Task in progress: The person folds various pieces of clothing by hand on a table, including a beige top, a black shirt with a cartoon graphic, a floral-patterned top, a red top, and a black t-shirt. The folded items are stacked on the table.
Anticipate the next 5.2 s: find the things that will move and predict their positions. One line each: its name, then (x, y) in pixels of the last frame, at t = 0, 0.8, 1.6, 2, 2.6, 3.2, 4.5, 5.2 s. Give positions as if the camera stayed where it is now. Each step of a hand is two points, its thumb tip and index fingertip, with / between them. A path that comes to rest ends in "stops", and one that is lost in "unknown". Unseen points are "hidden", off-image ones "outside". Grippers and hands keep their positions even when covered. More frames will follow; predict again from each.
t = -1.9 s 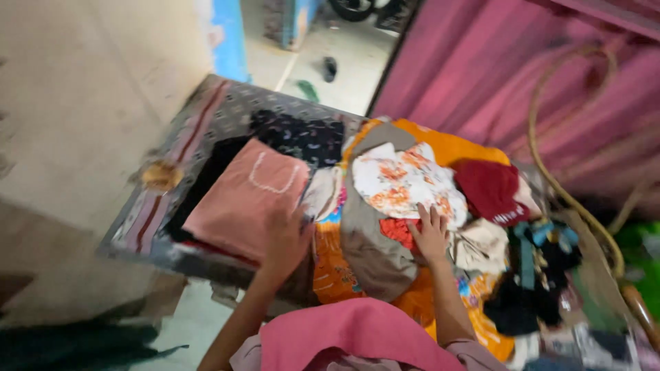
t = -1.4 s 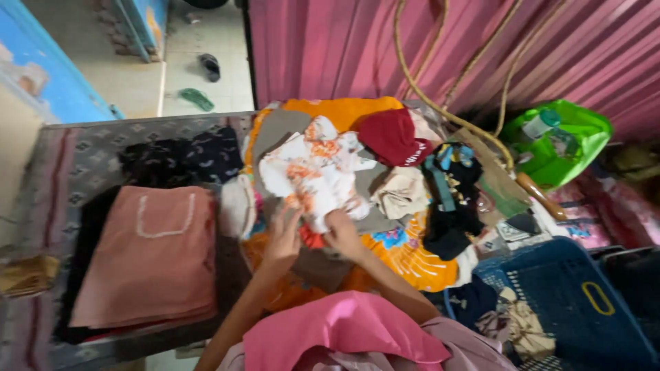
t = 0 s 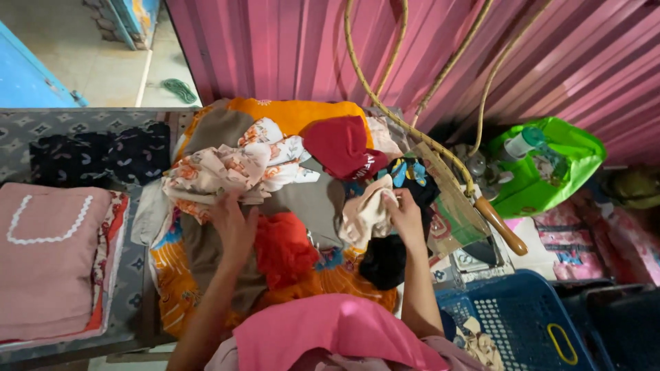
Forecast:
beige ribbed garment: (367, 213) (363, 206) (300, 216) (241, 256) (125, 248) (73, 235) (78, 221) (75, 224)
left hand: (256, 209)/(238, 191) (295, 198)/(280, 175) (248, 237)/(241, 232) (169, 269)/(162, 255) (53, 309)/(46, 299) (7, 277)/outside (2, 242)/(13, 242) (16, 183)/(33, 182)
right hand: (387, 195)/(386, 197) (379, 188)/(382, 183) (342, 221)/(343, 209) (274, 204)/(276, 194) (162, 203)/(143, 186) (19, 187)/outside (25, 188)/(35, 183) (14, 183)/(22, 180)

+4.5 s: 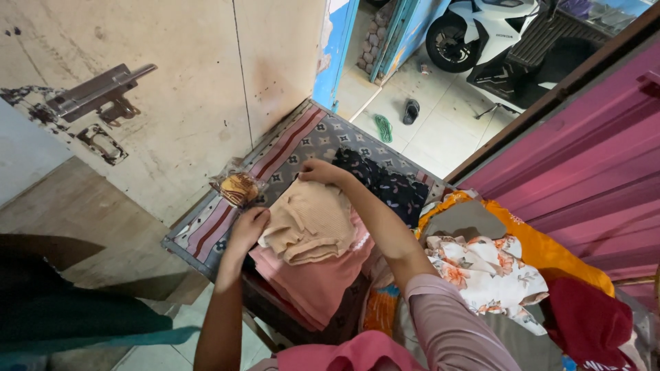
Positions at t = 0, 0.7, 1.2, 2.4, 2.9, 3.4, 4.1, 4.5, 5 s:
beige ribbed garment: (307, 221) (303, 221) (303, 213) (279, 209) stops
black cartoon-print garment with teal band: outside outside outside outside outside outside (428, 258) (489, 308) (443, 265)
left hand: (267, 210)/(269, 211) (296, 171)/(297, 171) (281, 191)/(287, 192) (316, 274)/(312, 239) (435, 344)/(443, 324) outside (433, 224)/(445, 212) (443, 242)/(451, 226) (474, 268)/(465, 254)
right hand: (298, 178)/(302, 175) (299, 173)/(301, 171) (331, 173)/(324, 180) (426, 346)/(428, 334) outside outside (485, 316)/(492, 301) (524, 298)/(535, 296) (497, 281)/(505, 275)

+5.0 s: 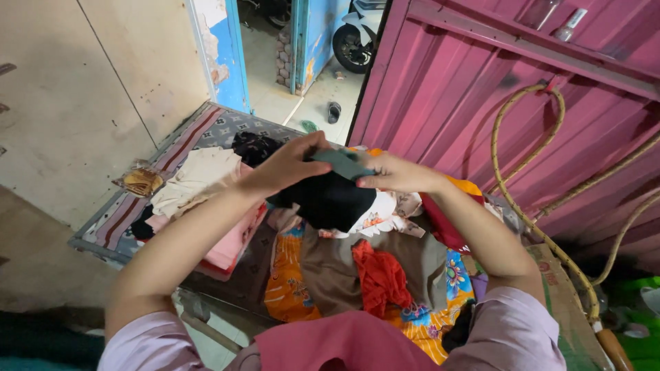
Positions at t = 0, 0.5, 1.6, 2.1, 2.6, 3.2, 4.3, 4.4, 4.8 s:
black cartoon-print garment with teal band: (328, 190) (337, 188) (335, 184) (323, 179) (327, 201) (339, 195) (334, 206) (333, 210) (334, 225)
left hand: (331, 172)/(324, 164) (298, 212)/(298, 189) (282, 155)/(282, 146) (295, 149)/(298, 137) (316, 178)/(316, 160) (309, 207)/(324, 194) (315, 202)/(309, 184) (315, 208)/(307, 192) (320, 217)/(304, 201)
right hand: (360, 185)/(370, 182) (373, 161)/(381, 151) (394, 149)/(399, 134) (362, 169)/(360, 149) (341, 172)/(335, 168) (365, 174)/(356, 163) (360, 210)/(352, 202) (353, 204)/(350, 200) (348, 188)/(348, 180)

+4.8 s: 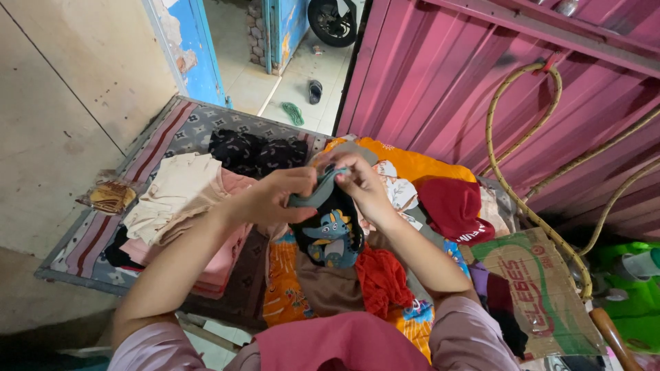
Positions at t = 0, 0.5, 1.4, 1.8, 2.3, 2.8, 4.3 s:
black cartoon-print garment with teal band: (328, 222) (316, 176) (354, 160) (337, 160) (341, 143) (330, 150) (268, 243)
left hand: (311, 213)/(293, 198) (306, 161)/(306, 144) (332, 179)/(323, 152) (291, 155)/(299, 151) (310, 173)/(290, 157) (302, 174)/(300, 163) (256, 241)/(263, 223)
right hand: (338, 178)/(337, 169) (336, 142)/(342, 129) (383, 112)/(379, 104) (371, 122)/(363, 117) (353, 119)/(352, 88) (349, 127)/(340, 112) (272, 241)/(272, 227)

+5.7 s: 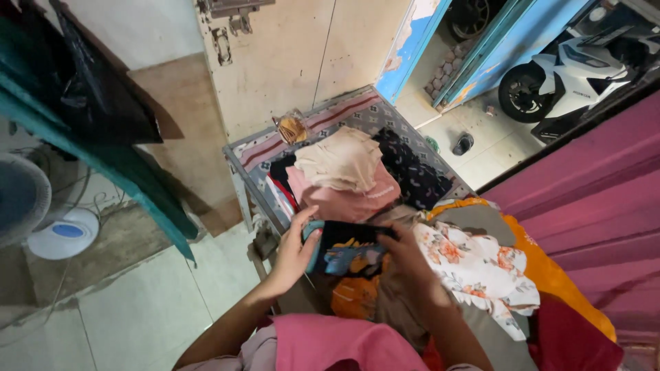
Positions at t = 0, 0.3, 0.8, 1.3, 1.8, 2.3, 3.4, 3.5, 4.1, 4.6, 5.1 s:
black cartoon-print garment with teal band: (346, 248) (352, 185) (330, 177) (326, 179) (330, 172) (328, 173) (323, 180) (323, 183) (320, 186) (330, 166) (328, 164)
left hand: (319, 231)/(315, 210) (315, 182)/(315, 170) (297, 170)/(295, 166) (296, 170)/(299, 167) (301, 172)/(302, 167) (331, 158)/(328, 160) (307, 181)/(301, 171) (299, 176)/(294, 169) (316, 167)/(316, 167) (361, 201)/(368, 173) (357, 192)/(366, 166)
right hand: (380, 239)/(378, 232) (369, 149)/(367, 141) (341, 149)/(337, 133) (333, 155)/(327, 146) (316, 200)/(305, 183) (324, 200)/(313, 178) (324, 171)/(323, 156) (325, 170)/(325, 156) (327, 171)/(327, 152) (430, 200)/(431, 188) (481, 302)/(479, 294)

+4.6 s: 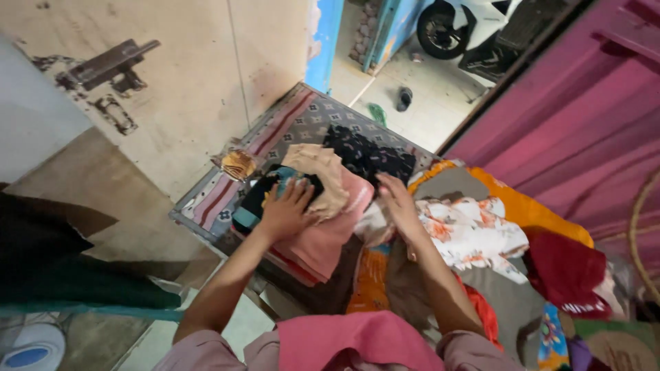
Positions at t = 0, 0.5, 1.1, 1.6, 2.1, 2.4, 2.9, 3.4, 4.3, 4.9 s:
black cartoon-print garment with teal band: (270, 196) (267, 197) (270, 194) (276, 189) (274, 186) (270, 179) (301, 152) (321, 289) (348, 196) (281, 191)
left hand: (317, 217)/(312, 186) (309, 212)/(306, 182) (241, 240)/(235, 210) (245, 216)/(236, 207) (266, 214)/(258, 207) (261, 201)/(249, 190) (253, 212)/(252, 209) (264, 216)/(255, 202) (233, 205)/(234, 199) (246, 196)/(247, 188)
right hand: (382, 189)/(377, 177) (467, 258)/(462, 250) (337, 259)/(335, 246) (270, 222)/(261, 202) (277, 209)/(263, 192) (271, 198)/(263, 178) (316, 160)/(315, 154) (333, 270)/(327, 262) (359, 196)/(357, 184) (263, 227)/(251, 205)

